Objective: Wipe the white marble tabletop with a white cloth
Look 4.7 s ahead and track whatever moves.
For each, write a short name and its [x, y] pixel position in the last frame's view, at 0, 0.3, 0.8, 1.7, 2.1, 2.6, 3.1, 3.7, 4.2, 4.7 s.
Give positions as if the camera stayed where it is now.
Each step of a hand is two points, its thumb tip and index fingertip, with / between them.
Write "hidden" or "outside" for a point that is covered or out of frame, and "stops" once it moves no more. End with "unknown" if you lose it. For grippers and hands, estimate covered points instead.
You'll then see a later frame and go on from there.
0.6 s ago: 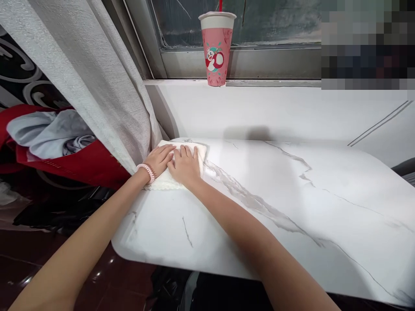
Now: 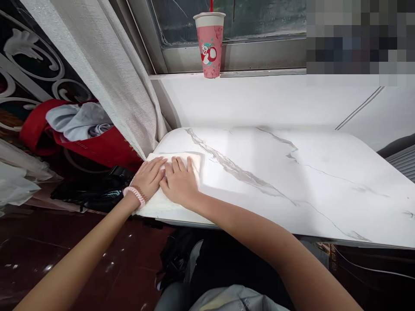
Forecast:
white cloth: [167, 185] [164, 193] [171, 175] [189, 138] [191, 139] [200, 157] [206, 196] [215, 158] [218, 139] [235, 139]
left hand: [163, 170]/[168, 161] [160, 181]/[165, 170] [167, 162]/[172, 156] [186, 127]/[189, 125] [188, 129]/[190, 127] [194, 145]/[197, 140] [199, 181]/[200, 169] [209, 146]/[211, 142] [215, 128]/[216, 126] [231, 128]/[231, 125]
right hand: [163, 177]/[167, 163] [160, 190]/[164, 173] [167, 170]/[169, 158] [187, 131]/[187, 128] [189, 133]/[189, 130] [196, 150]/[196, 144] [203, 191]/[202, 176] [213, 152]/[209, 145] [218, 133]/[214, 130] [235, 133]/[231, 128]

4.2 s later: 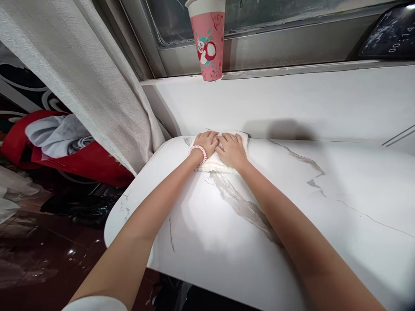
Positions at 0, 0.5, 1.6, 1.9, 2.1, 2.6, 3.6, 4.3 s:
white cloth: [220, 152] [240, 153] [261, 223] [278, 252] [285, 254] [359, 271] [304, 157] [349, 164]
left hand: [216, 139]/[218, 135] [236, 139]/[236, 135] [260, 204]/[256, 186] [274, 231]/[266, 203] [283, 233]/[273, 203] [378, 258]/[354, 212] [308, 142]/[302, 136] [362, 149]/[345, 138]
right hand: [218, 145]/[215, 141] [240, 146]/[235, 139] [264, 221]/[258, 196] [278, 254]/[270, 219] [290, 259]/[279, 222] [371, 266]/[350, 224] [309, 148]/[297, 139] [359, 155]/[347, 141]

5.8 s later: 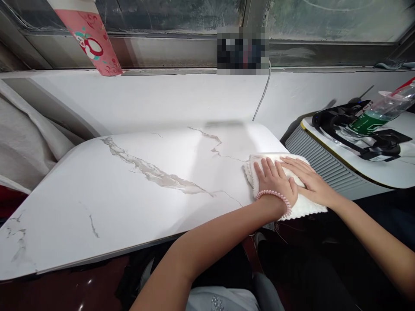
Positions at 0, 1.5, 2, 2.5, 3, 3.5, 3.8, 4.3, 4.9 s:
white cloth: [284, 184] [247, 134] [258, 144] [271, 174] [272, 186] [242, 187] [227, 165] [217, 140] [215, 137]
left hand: [292, 178]/[277, 162] [252, 122]/[244, 119] [265, 135]/[252, 129] [281, 162]/[265, 150] [283, 182]/[266, 164] [251, 177]/[237, 161] [236, 154]/[227, 143] [223, 130]/[217, 125] [218, 125]/[213, 122]
right hand: [288, 184]/[279, 164] [247, 125]/[243, 120] [258, 137]/[252, 129] [273, 164]/[265, 149] [270, 181]/[263, 162] [240, 178]/[234, 159] [230, 155]/[225, 143] [219, 133]/[217, 125] [216, 128]/[214, 121]

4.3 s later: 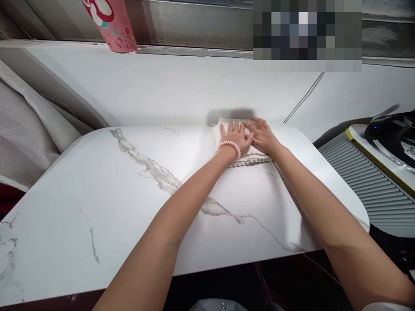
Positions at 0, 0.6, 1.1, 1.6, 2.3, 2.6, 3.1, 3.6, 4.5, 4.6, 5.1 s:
white cloth: [242, 143] [238, 138] [216, 138] [209, 139] [209, 176] [206, 210] [202, 230] [198, 233] [149, 246] [148, 245] [151, 214]
left hand: [252, 133]/[243, 124] [246, 126]/[239, 119] [222, 127]/[218, 120] [214, 128]/[211, 121] [213, 168]/[208, 149] [217, 205]/[210, 176] [214, 226]/[208, 191] [210, 228]/[204, 193] [156, 236]/[158, 201] [155, 237]/[157, 200] [152, 209]/[156, 181]
right hand: [245, 134]/[242, 124] [242, 128]/[239, 119] [221, 129]/[219, 119] [213, 129]/[212, 120] [204, 169]/[211, 147] [202, 206]/[212, 174] [200, 226]/[208, 191] [195, 229]/[204, 192] [144, 239]/[160, 198] [144, 239]/[159, 198] [147, 210]/[155, 179]

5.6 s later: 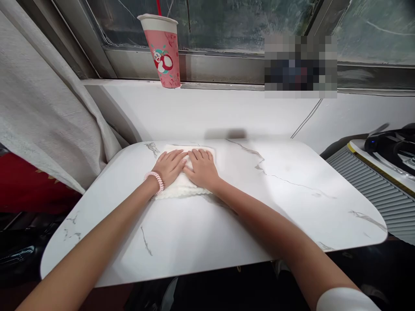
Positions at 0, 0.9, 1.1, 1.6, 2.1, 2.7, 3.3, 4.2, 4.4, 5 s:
white cloth: [185, 172] [185, 151] [186, 151] [168, 153] [166, 169] [140, 249] [92, 252] [136, 164] [138, 159] [132, 167]
left hand: [183, 159]/[188, 154] [184, 139]/[188, 137] [182, 140]/[186, 137] [161, 142]/[167, 139] [159, 161]/[165, 154] [135, 240]/[146, 211] [91, 232]/[109, 208] [131, 147]/[139, 143] [132, 142]/[139, 140] [129, 154]/[136, 148]
right hand: [185, 166]/[187, 154] [184, 143]/[186, 137] [183, 144]/[185, 137] [163, 146]/[165, 140] [161, 164]/[164, 153] [132, 252]/[142, 214] [73, 262]/[98, 216] [129, 157]/[134, 149] [131, 153]/[136, 145] [127, 162]/[134, 152]

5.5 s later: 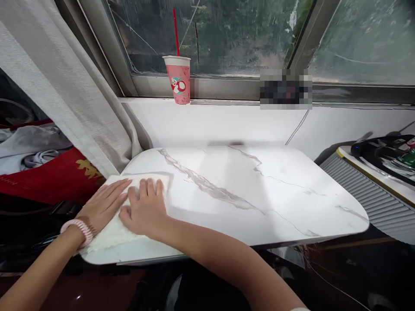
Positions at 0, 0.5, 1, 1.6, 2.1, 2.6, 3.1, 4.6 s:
white cloth: [128, 212] [123, 248] [169, 239] [175, 171] [184, 158] [206, 158] [208, 167] [241, 201]
left hand: [124, 195]/[131, 183] [120, 231]/[128, 207] [165, 223]/[167, 201] [174, 159]/[174, 154] [180, 148]/[180, 144] [205, 148]/[202, 143] [205, 158]/[203, 152] [240, 188]/[236, 175]
right hand: [121, 207]/[132, 187] [118, 253]/[132, 217] [170, 242]/[170, 213] [174, 169]/[175, 158] [182, 155]/[181, 147] [207, 152]/[207, 144] [209, 162]/[210, 152] [244, 191]/[240, 176]

